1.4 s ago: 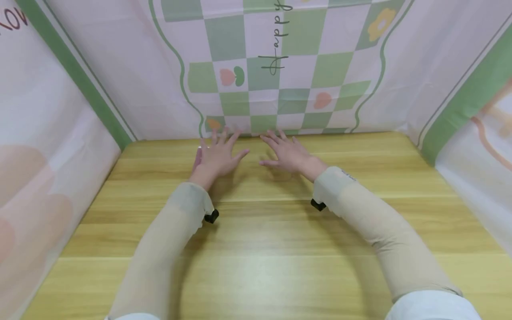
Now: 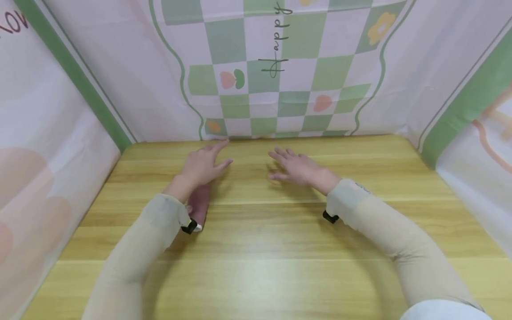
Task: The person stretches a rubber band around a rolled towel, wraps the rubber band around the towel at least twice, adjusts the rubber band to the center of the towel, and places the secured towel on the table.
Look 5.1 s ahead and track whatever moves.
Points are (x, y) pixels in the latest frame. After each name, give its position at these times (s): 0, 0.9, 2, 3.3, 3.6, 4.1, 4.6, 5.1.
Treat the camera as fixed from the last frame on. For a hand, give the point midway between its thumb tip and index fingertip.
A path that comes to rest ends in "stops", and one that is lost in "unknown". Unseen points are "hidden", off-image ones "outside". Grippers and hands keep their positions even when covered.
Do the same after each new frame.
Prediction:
rolled pink towel: (201, 196) (201, 196) (201, 196) (201, 187) stops
left hand: (241, 150) (214, 156) (206, 173) (212, 181) stops
right hand: (280, 164) (286, 169) (291, 167) (295, 170) stops

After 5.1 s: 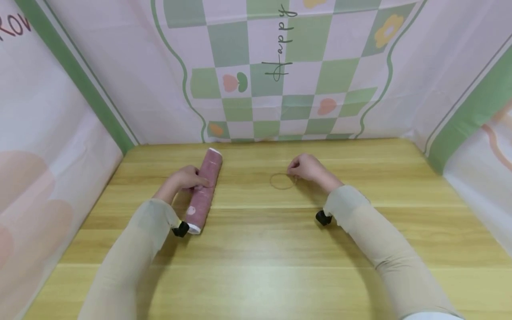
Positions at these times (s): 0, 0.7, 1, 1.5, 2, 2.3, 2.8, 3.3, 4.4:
rolled pink towel: (204, 190) (203, 189) (204, 186) (204, 184) (204, 181) (205, 178) (205, 175) (210, 175) (224, 178)
thin tan rubber band: (282, 180) (282, 182) (283, 181) (282, 181) (282, 181) (281, 180) (280, 171) (277, 168) (272, 162)
left hand: (217, 185) (216, 183) (218, 179) (216, 176) (218, 173) (219, 172) (220, 169) (225, 172) (238, 177)
right hand: (299, 173) (297, 173) (297, 172) (297, 170) (296, 170) (294, 171) (294, 163) (292, 159) (284, 153)

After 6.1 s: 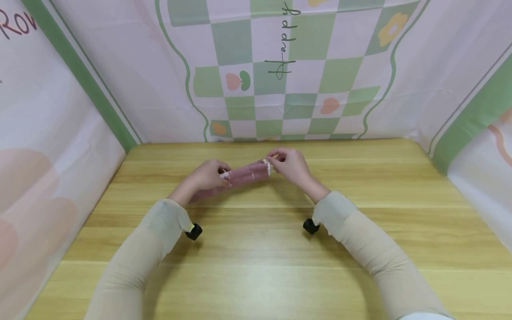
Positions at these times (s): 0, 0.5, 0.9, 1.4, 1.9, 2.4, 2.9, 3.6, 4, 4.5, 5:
thin tan rubber band: (266, 169) (262, 169) (258, 170) (254, 167) (251, 165) (249, 164) (248, 164) (247, 165) (248, 165) (249, 165) (250, 158)
left hand: (243, 179) (245, 178) (245, 177) (243, 174) (247, 170) (251, 165) (250, 161) (250, 156) (251, 157) (255, 162) (251, 152)
right hand: (277, 158) (272, 162) (269, 164) (266, 168) (265, 169) (265, 169) (263, 170) (264, 172) (264, 174) (266, 175) (269, 173)

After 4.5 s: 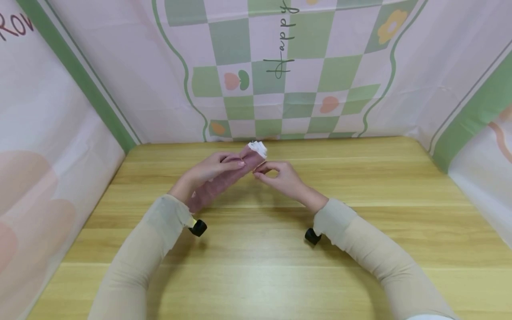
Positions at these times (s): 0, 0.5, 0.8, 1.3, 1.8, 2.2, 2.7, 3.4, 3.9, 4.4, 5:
rolled pink towel: (223, 180) (222, 177) (221, 177) (219, 175) (216, 173) (213, 172) (209, 170) (207, 168) stops
left hand: (254, 162) (251, 152) (247, 149) (244, 148) (241, 146) (237, 144) (231, 140) (227, 139) stops
right hand: (266, 175) (269, 173) (272, 171) (274, 175) (277, 180) (278, 182) (283, 183) (289, 186) (294, 187) (299, 189) (295, 198)

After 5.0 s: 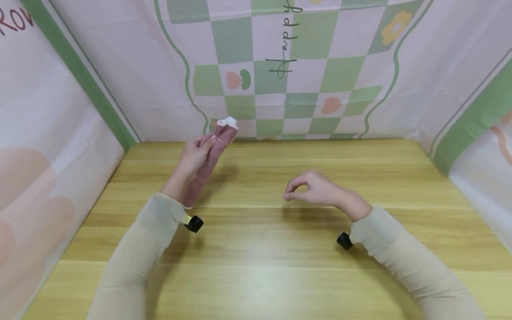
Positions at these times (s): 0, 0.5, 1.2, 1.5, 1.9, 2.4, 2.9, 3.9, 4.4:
rolled pink towel: (206, 165) (217, 169) (229, 175) (231, 181) (236, 179) (238, 169) (242, 156) (239, 160) (238, 163)
thin tan rubber band: (250, 167) (248, 172) (247, 183) (252, 179) (272, 153) (269, 147) (276, 148) (270, 158) (265, 162)
left hand: (227, 137) (241, 141) (257, 149) (263, 152) (267, 149) (258, 142) (259, 143) (260, 158) (265, 163)
right hand: (296, 199) (283, 210) (253, 224) (252, 198) (263, 165) (278, 146) (285, 141) (277, 153) (274, 160)

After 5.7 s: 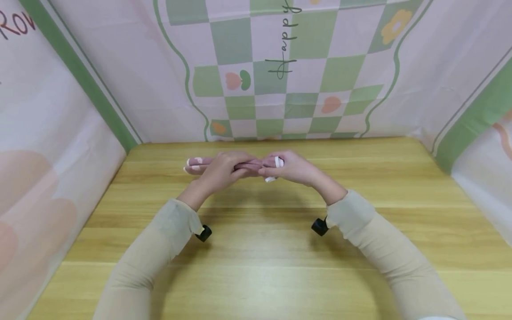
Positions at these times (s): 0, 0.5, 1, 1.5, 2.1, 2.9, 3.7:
rolled pink towel: (240, 166) (241, 161) (240, 154) (241, 155) (242, 153) (239, 155) (229, 152)
thin tan rubber band: (263, 164) (259, 160) (260, 152) (258, 155) (254, 153) (258, 159) (255, 160)
left hand: (265, 166) (262, 157) (256, 147) (257, 148) (257, 147) (256, 151) (245, 146)
right hand: (270, 169) (271, 154) (290, 145) (274, 160) (268, 164) (275, 168) (282, 179)

